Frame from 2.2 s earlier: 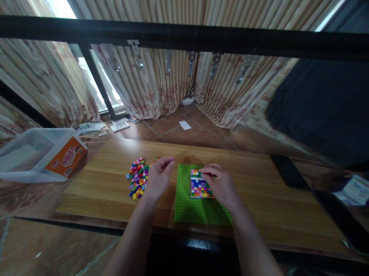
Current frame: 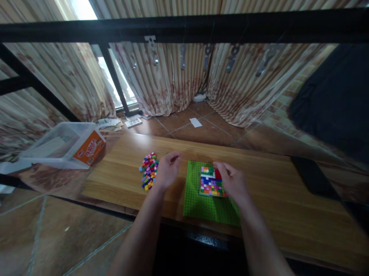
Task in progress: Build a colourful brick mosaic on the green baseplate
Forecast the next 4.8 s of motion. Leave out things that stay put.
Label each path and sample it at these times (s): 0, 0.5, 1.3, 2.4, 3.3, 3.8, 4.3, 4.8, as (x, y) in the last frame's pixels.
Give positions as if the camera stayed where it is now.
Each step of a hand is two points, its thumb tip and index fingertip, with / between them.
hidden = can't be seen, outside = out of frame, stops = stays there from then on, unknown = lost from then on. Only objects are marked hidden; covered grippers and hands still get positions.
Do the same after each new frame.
left hand: (180, 158)/(184, 156) (152, 155)/(154, 152) (166, 156)/(170, 151) (180, 160)/(181, 160) (216, 174)/(213, 173) (201, 171)/(204, 170) (202, 172)/(207, 173) (201, 172)/(208, 172)
right hand: (218, 163)/(211, 165) (217, 165)/(215, 166) (216, 166)/(212, 167) (220, 162)/(215, 161) (218, 171)/(216, 173) (217, 168)/(214, 171) (217, 168)/(213, 170) (214, 168)/(212, 168)

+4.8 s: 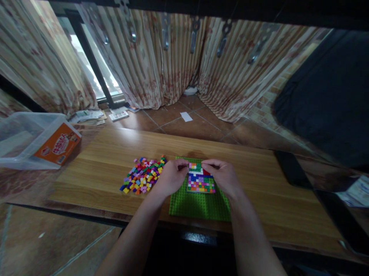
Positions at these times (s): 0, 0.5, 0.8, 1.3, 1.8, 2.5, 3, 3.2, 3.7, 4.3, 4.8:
left hand: (189, 169)/(195, 169) (189, 169)/(194, 168) (188, 164)/(188, 156) (199, 168)/(197, 157) (193, 161)/(192, 156) (191, 167)/(196, 165) (190, 168)/(195, 166) (190, 168)/(196, 166) (190, 167)/(196, 167) (185, 166)/(189, 161) (163, 155)/(165, 159)
right hand: (202, 165)/(200, 164) (201, 164)/(198, 166) (211, 158)/(206, 157) (198, 168)/(191, 166) (212, 162)/(208, 161) (206, 165)/(201, 166) (206, 165)/(203, 167) (205, 165)/(203, 167) (202, 165)/(203, 164) (201, 167)/(199, 166) (210, 160)/(206, 160)

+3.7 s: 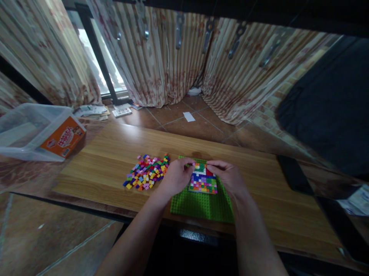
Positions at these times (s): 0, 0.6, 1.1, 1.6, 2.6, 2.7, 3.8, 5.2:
left hand: (193, 167)/(199, 167) (189, 165)/(192, 161) (166, 153)/(168, 157) (196, 159)/(193, 155) (199, 160)/(198, 156) (194, 158)/(194, 155) (193, 162)/(195, 160) (156, 156)/(161, 152)
right hand: (206, 165)/(206, 164) (204, 167)/(202, 166) (214, 161)/(210, 161) (213, 161)/(210, 158) (210, 163)/(205, 163) (214, 163)/(210, 163) (208, 169)/(203, 170) (210, 163)/(211, 157)

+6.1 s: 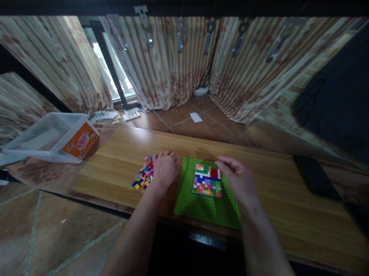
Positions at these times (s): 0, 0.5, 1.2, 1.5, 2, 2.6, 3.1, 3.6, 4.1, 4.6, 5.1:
left hand: (175, 160)/(175, 163) (198, 161)/(197, 159) (196, 161)/(196, 159) (195, 162)/(196, 160) (199, 166)/(202, 169) (198, 167)/(203, 168) (175, 158)/(179, 157) (172, 167)/(175, 165) (173, 162)/(176, 165) (202, 166)/(200, 161) (211, 170)/(209, 160)
right hand: (216, 162)/(216, 159) (210, 164)/(206, 161) (218, 168)/(216, 167) (214, 171)/(213, 170) (211, 171)/(213, 166) (210, 171)/(211, 167) (215, 169)/(216, 165) (217, 167)/(216, 165) (217, 165)/(215, 165) (214, 163)/(210, 160) (212, 164)/(210, 165)

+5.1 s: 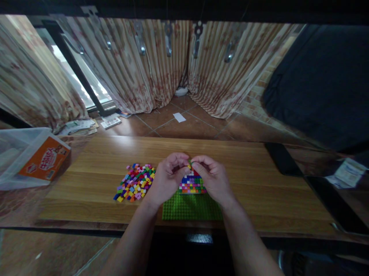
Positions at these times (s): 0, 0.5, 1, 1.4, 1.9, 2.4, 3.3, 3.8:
left hand: (192, 170)/(190, 161) (177, 163)/(178, 159) (178, 165)/(181, 161) (178, 166)/(182, 164) (179, 167)/(183, 165) (179, 168)/(183, 165) (188, 166)/(188, 158) (189, 165)/(188, 159)
right hand: (193, 163)/(192, 165) (203, 162)/(200, 159) (205, 163)/(198, 162) (200, 166)/(196, 156) (199, 164)/(196, 156) (197, 164)/(196, 157) (195, 165)/(189, 161) (188, 168)/(185, 168)

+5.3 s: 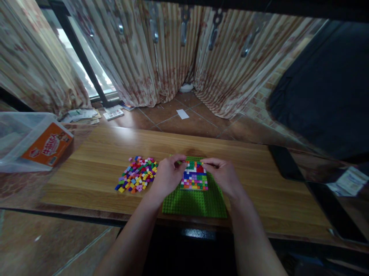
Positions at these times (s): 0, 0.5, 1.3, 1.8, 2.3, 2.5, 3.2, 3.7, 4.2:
small pink brick: hidden hidden hidden (186, 157) (192, 160) (202, 158) (205, 163) stops
left hand: (185, 163)/(189, 161) (182, 162)/(187, 161) (159, 164)/(162, 168) (186, 157)/(188, 156) (194, 157)/(192, 163) (191, 156)/(193, 159) (184, 163)/(190, 162) stops
right hand: (202, 164)/(199, 162) (201, 166)/(199, 162) (206, 160)/(204, 158) (196, 164)/(194, 160) (193, 163)/(189, 162) (205, 159)/(200, 158) (207, 163)/(203, 166) stops

